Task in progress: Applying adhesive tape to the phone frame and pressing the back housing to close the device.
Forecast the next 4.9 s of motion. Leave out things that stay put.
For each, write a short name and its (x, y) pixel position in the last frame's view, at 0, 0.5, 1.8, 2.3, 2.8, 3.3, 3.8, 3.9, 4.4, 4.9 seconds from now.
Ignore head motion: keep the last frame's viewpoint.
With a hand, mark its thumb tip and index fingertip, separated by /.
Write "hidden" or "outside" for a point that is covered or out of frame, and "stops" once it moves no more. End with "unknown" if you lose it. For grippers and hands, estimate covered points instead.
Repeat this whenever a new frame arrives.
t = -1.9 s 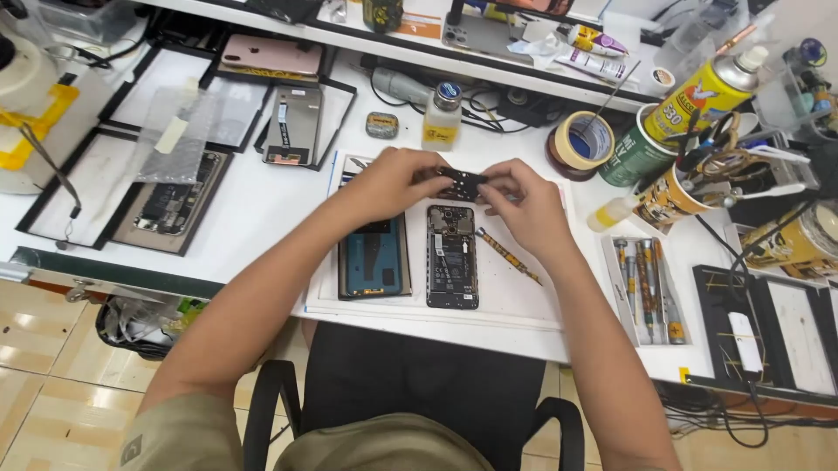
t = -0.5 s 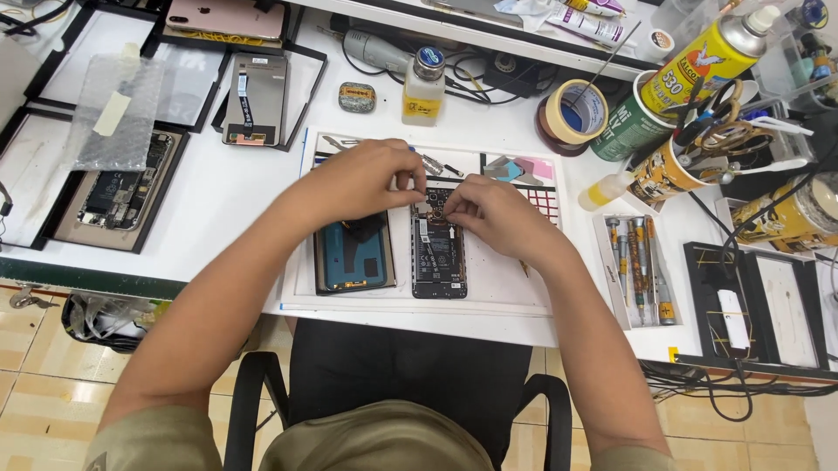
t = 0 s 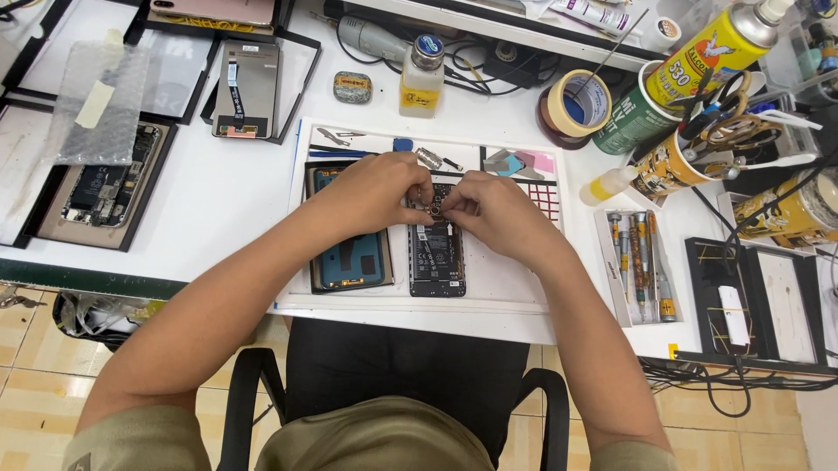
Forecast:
left hand: (425, 221)/(420, 204) (404, 203)/(407, 197) (411, 195)/(415, 189) (404, 202)/(410, 191) (402, 201)/(409, 189) (408, 197)/(414, 187) (419, 218)/(418, 198) stops
right hand: (452, 216)/(444, 210) (452, 214)/(445, 208) (433, 215)/(436, 208) (435, 217)/(430, 208) (433, 214)/(429, 206) (458, 190)/(454, 185) (452, 218)/(444, 211) (452, 215)/(444, 210) (446, 218)/(437, 211) (441, 212)/(443, 209)

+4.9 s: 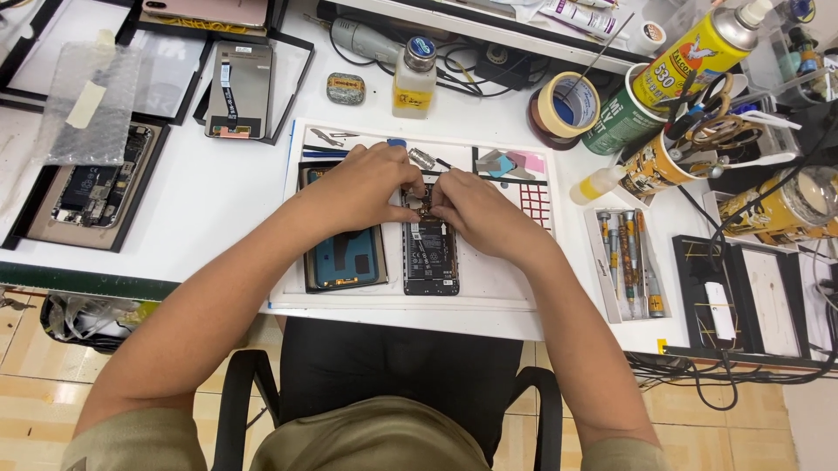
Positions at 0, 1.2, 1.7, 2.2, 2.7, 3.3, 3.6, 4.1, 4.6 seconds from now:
orange patterned precision screwdriver: (512, 249) (512, 249) (501, 196) (517, 236) (496, 251) (491, 257) (483, 259) (474, 261) (471, 263)
left hand: (413, 218)/(413, 194) (385, 185)/(384, 171) (405, 169)/(412, 147) (450, 306)/(446, 293) (439, 305)/(447, 290) (438, 306)/(446, 291) (437, 306)/(445, 290) (438, 310)/(446, 295) (438, 314)/(443, 298)
right hand: (435, 210)/(438, 207) (494, 212)/(485, 182) (505, 171)/(503, 148) (493, 251)/(558, 204) (477, 269)/(533, 225) (475, 272)/(526, 231) (469, 273)/(513, 240) (468, 277)/(494, 249) (470, 286)/(487, 258)

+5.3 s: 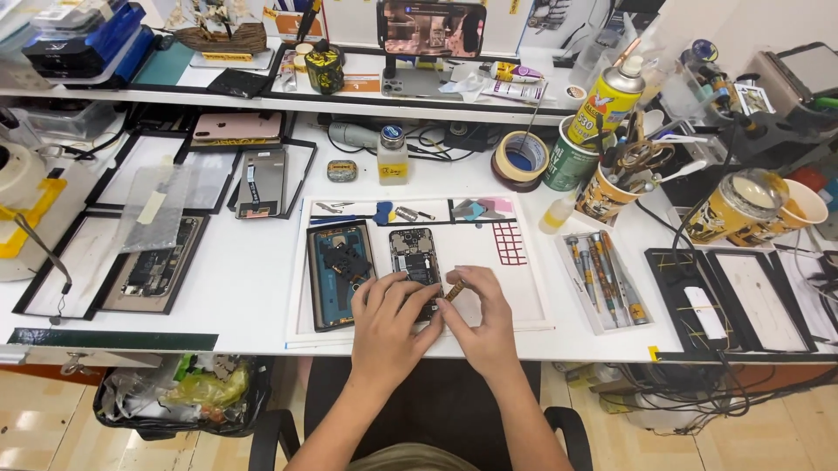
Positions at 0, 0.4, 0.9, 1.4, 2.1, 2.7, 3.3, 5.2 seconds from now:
orange patterned precision screwdriver: (456, 289) (457, 285) (451, 287) (454, 284) (475, 276) (469, 282) (455, 292) (454, 290)
left hand: (440, 311)/(437, 289) (441, 311)/(432, 295) (439, 309)/(429, 296) (442, 313)/(433, 299) (436, 317)/(429, 285) (429, 308)/(428, 306) (429, 311)/(428, 308) unknown
right hand: (442, 301)/(458, 267) (448, 297)/(460, 267) (438, 302)/(456, 268) (447, 299)/(463, 265) (463, 286)/(499, 249) (462, 289)/(490, 255) (442, 298)/(460, 270) (446, 302)/(460, 273)

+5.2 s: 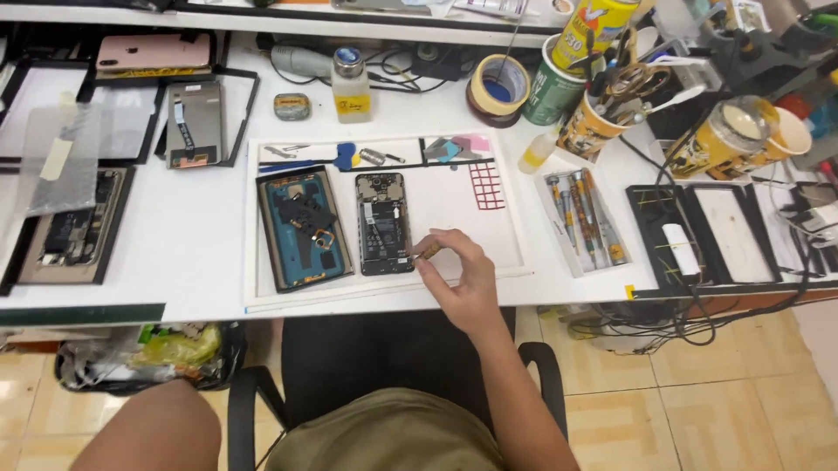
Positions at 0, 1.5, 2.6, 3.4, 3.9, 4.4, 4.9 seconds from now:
orange patterned precision screwdriver: (427, 247) (412, 252) (441, 248) (462, 241) (447, 242) (436, 248) (423, 260)
right hand: (419, 259)/(433, 228) (398, 264)/(408, 231) (429, 261)/(453, 222) (454, 247)/(489, 210) (435, 252)/(465, 215) (425, 257)/(453, 224) (409, 262)/(432, 240)

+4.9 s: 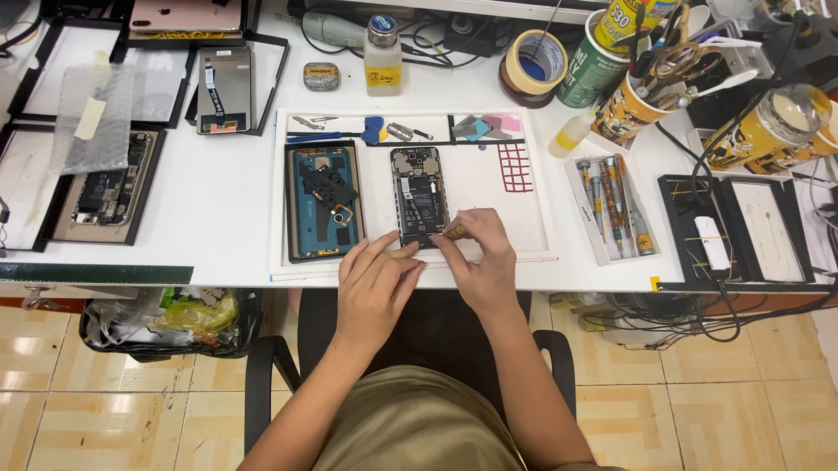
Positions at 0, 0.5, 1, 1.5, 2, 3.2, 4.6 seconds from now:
orange patterned precision screwdriver: (454, 230) (440, 225) (441, 232) (447, 228) (451, 224) (453, 215) (436, 225)
left hand: (420, 266)/(417, 263) (419, 268)/(416, 265) (334, 228)/(332, 219) (429, 258)/(425, 188) (413, 264)/(409, 200) (336, 226)/(337, 223) (409, 250)/(411, 245)
right hand: (439, 232)/(466, 209) (433, 238)/(442, 206) (438, 238)/(444, 212) (454, 236)/(451, 208) (445, 230)/(455, 201) (445, 226)/(470, 188) (426, 232)/(444, 200)

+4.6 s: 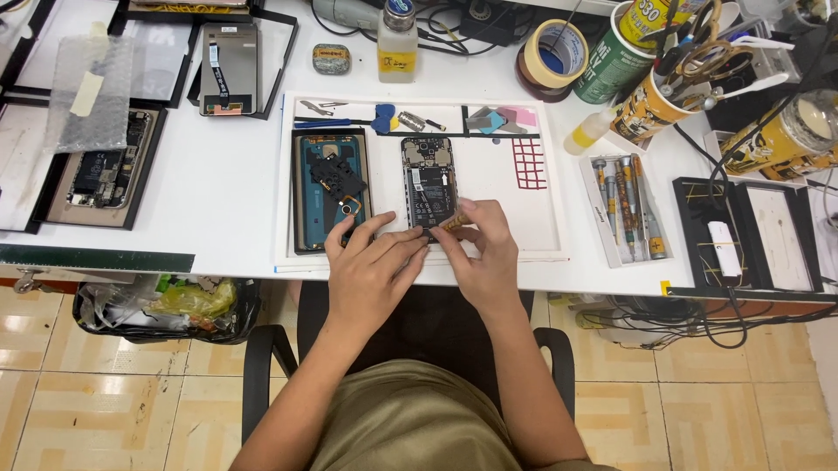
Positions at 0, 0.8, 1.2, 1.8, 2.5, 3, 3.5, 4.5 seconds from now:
orange patterned precision screwdriver: (453, 222) (449, 229) (453, 226) (451, 224) (480, 214) (448, 213) (441, 214) (427, 217)
left hand: (424, 246)/(425, 242) (403, 242)/(416, 209) (422, 285)/(416, 236) (427, 264)/(418, 201) (427, 242)/(426, 238) (339, 215)/(341, 203) (387, 237)/(395, 218) (396, 243)/(373, 180)
right hand: (441, 229)/(464, 197) (456, 245)/(450, 212) (467, 236)/(457, 207) (448, 233)/(456, 202) (464, 225)/(515, 184) (435, 227)/(468, 185) (429, 227)/(453, 189) (407, 231)/(417, 188)

